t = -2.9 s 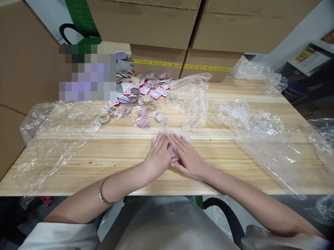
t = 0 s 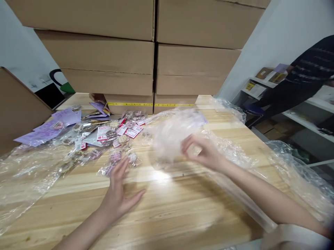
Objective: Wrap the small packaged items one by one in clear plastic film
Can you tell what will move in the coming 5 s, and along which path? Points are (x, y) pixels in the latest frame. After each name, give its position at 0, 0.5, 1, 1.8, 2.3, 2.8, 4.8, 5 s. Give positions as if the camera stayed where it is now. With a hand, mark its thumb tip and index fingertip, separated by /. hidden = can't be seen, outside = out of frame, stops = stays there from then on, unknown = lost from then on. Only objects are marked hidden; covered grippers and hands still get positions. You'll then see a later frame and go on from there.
film-wrapped purple packet: (200, 119) (196, 120) (200, 106) (200, 106) (200, 106) (200, 106) hidden hidden
clear plastic film sheet: (175, 135) (152, 169) (154, 168) (125, 185) (130, 149) (127, 182) (135, 222) (144, 245)
left hand: (142, 186)/(132, 164) (143, 193)/(148, 186) (141, 193)/(149, 186) (116, 185)/(129, 174) (96, 159)/(94, 158) unknown
right hand: (189, 153)/(188, 153) (199, 117)/(199, 118) (204, 106)/(207, 104) (151, 179)/(147, 163) (214, 126)/(217, 125) (184, 187)/(175, 184) (196, 189)/(201, 196) (210, 225)/(223, 223)

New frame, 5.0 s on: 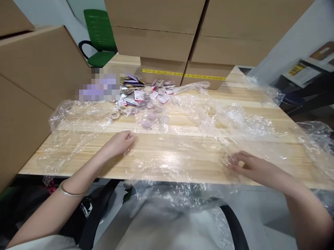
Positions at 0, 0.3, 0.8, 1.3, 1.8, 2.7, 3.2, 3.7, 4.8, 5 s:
clear plastic film sheet: (177, 167) (178, 164) (185, 146) (172, 151) (172, 151) (172, 151) (172, 151) (172, 151) (187, 154) (187, 152)
bunch of small pink packets: (149, 120) (149, 120) (149, 120) (149, 120) (152, 120) (149, 118) (147, 121) (126, 102) (191, 151) (191, 151)
left hand: (138, 140)/(128, 144) (154, 142)/(153, 135) (161, 153)/(161, 134) (136, 126)/(142, 121) (156, 121)/(151, 109) (156, 121)/(151, 111) (154, 121)/(152, 119) (132, 103)/(125, 103) (183, 127)/(194, 105) (185, 131)/(200, 116)
right hand: (230, 165)/(241, 166) (197, 136)/(196, 128) (222, 114)/(224, 117) (171, 134)/(173, 119) (172, 133)/(173, 120) (172, 132)/(174, 119) (173, 131)/(173, 119) (171, 132)/(172, 119) (199, 123)/(196, 122) (199, 127)/(195, 128)

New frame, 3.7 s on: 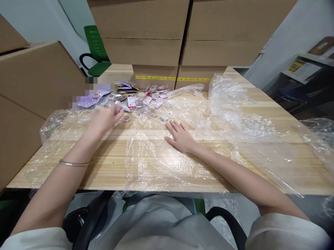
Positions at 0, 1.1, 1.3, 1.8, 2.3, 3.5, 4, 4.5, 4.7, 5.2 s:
clear plastic film sheet: (164, 157) (180, 160) (179, 159) (176, 159) (168, 153) (167, 161) (168, 163) (168, 153) (166, 153) (170, 157)
bunch of small pink packets: (118, 109) (186, 157) (186, 157) (186, 157) (169, 144) (169, 149) (171, 150) (166, 138) (165, 141) (173, 153)
left hand: (123, 110)/(117, 111) (175, 132)/(184, 108) (178, 135)/(192, 119) (154, 148)/(156, 137) (139, 115)/(141, 116) (102, 156)/(113, 155) (158, 155)/(166, 138) (150, 138)/(153, 133) (138, 135)/(139, 136) (116, 153)/(125, 146)
right hand: (165, 138)/(166, 123) (193, 127)/(190, 125) (191, 131)/(187, 133) (196, 168)/(193, 150) (189, 136)/(189, 127) (229, 170)/(224, 175) (188, 159)/(186, 145) (193, 148)/(198, 144) (205, 150)/(209, 151) (226, 158)/(226, 158)

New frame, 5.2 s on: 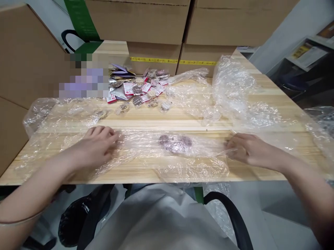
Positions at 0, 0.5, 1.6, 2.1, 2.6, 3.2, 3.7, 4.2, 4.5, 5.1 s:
clear plastic film sheet: (173, 149) (175, 148) (170, 142) (168, 142) (166, 141) (156, 139) (170, 138) (178, 144) (178, 144) (162, 137)
bunch of small pink packets: (175, 144) (174, 145) (169, 142) (165, 140) (166, 139) (159, 138) (169, 138) (179, 143) (179, 144) (162, 137)
left hand: (115, 146)/(123, 138) (147, 143)/(148, 139) (148, 143)/(150, 133) (131, 145)/(137, 147) (114, 148)/(114, 144) (110, 138)/(114, 133) (173, 140)/(177, 138) (177, 153)/(177, 141) (168, 150)/(176, 142) (165, 150)/(166, 151)
right hand: (230, 149)/(230, 149) (207, 148)/(212, 143) (196, 142)/(196, 135) (208, 147)/(198, 147) (212, 149)/(205, 142) (168, 153)/(157, 144) (167, 151)/(165, 150) (191, 159)/(192, 132) (206, 150)/(196, 139) (168, 133)/(167, 131)

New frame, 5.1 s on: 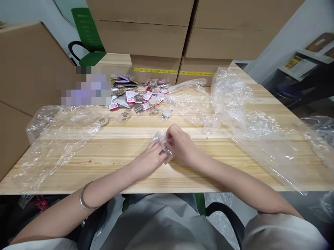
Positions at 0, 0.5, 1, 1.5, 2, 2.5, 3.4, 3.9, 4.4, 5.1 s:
clear plastic film sheet: (163, 144) (164, 151) (165, 150) (176, 137) (276, 85) hidden hidden hidden hidden hidden
bunch of small pink packets: (163, 144) (165, 154) (165, 151) (176, 137) (276, 85) hidden hidden hidden hidden hidden
clear plastic film sheet: (230, 93) (230, 93) (230, 93) (230, 93) (230, 93) (230, 93) (171, 137) (160, 150) (168, 149) (168, 153)
left hand: (166, 157)/(167, 158) (166, 164)/(172, 140) (165, 169)/(168, 139) (181, 134)/(173, 132) (172, 128)/(175, 131) (173, 129)/(175, 132) (163, 128)/(156, 121) unknown
right hand: (169, 141)/(168, 139) (164, 172)/(160, 145) (169, 160)/(164, 141) (177, 141)/(175, 131) (274, 86)/(268, 89) (242, 67)/(241, 70) (163, 181)/(156, 164) (176, 131)/(174, 132) (169, 132)/(166, 132) (214, 121)/(222, 109)

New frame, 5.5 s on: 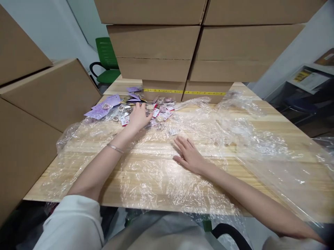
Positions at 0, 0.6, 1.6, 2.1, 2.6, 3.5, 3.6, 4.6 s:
clear plastic film sheet: (170, 170) (170, 170) (170, 170) (170, 170) (170, 170) (177, 174) (176, 174) (172, 171)
bunch of small brown round packets: hidden (160, 105) (189, 138) (178, 153) (178, 151) (181, 157) (181, 157) (172, 162)
left hand: (153, 113)/(146, 105) (164, 110)/(162, 105) (188, 136)/(191, 135) (166, 161)/(171, 147) (156, 155)/(160, 150) (134, 153)/(123, 160) (132, 155)/(122, 164) (170, 140)/(176, 136)
right hand: (173, 157)/(172, 140) (174, 156)/(174, 139) (193, 140)/(185, 131) (190, 163)/(186, 148) (206, 160)/(198, 148) (213, 153)/(227, 159) (206, 151)/(220, 158) (166, 177)/(157, 158)

